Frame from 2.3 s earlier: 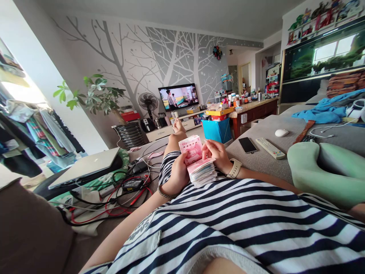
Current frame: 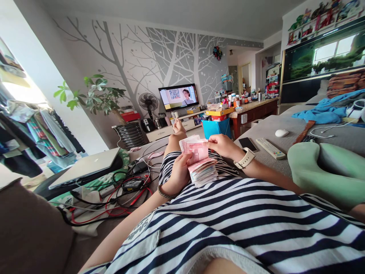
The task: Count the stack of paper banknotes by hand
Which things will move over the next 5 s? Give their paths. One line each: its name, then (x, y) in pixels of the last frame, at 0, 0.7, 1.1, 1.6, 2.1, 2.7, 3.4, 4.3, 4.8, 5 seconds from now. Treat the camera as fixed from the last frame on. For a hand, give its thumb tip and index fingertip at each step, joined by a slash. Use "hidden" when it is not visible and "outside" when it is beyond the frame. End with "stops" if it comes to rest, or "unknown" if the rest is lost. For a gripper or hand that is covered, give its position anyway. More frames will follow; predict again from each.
right hand: (202, 144)/(213, 149) (204, 145)/(211, 149) (203, 146)/(207, 148) (203, 145)/(206, 149) (203, 144)/(213, 150) (204, 145)/(208, 148) (203, 145)/(205, 149) (202, 144)/(211, 150) stops

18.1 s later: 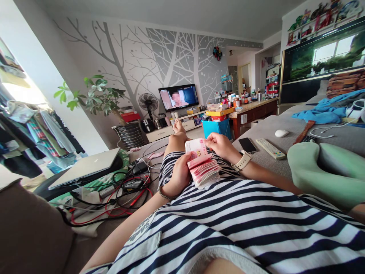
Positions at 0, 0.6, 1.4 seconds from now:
left hand: (192, 153)/(193, 157) (192, 153)/(193, 158) (178, 144)/(193, 145)
right hand: (202, 142)/(208, 145) (203, 142)/(207, 147) (204, 158)/(197, 157)

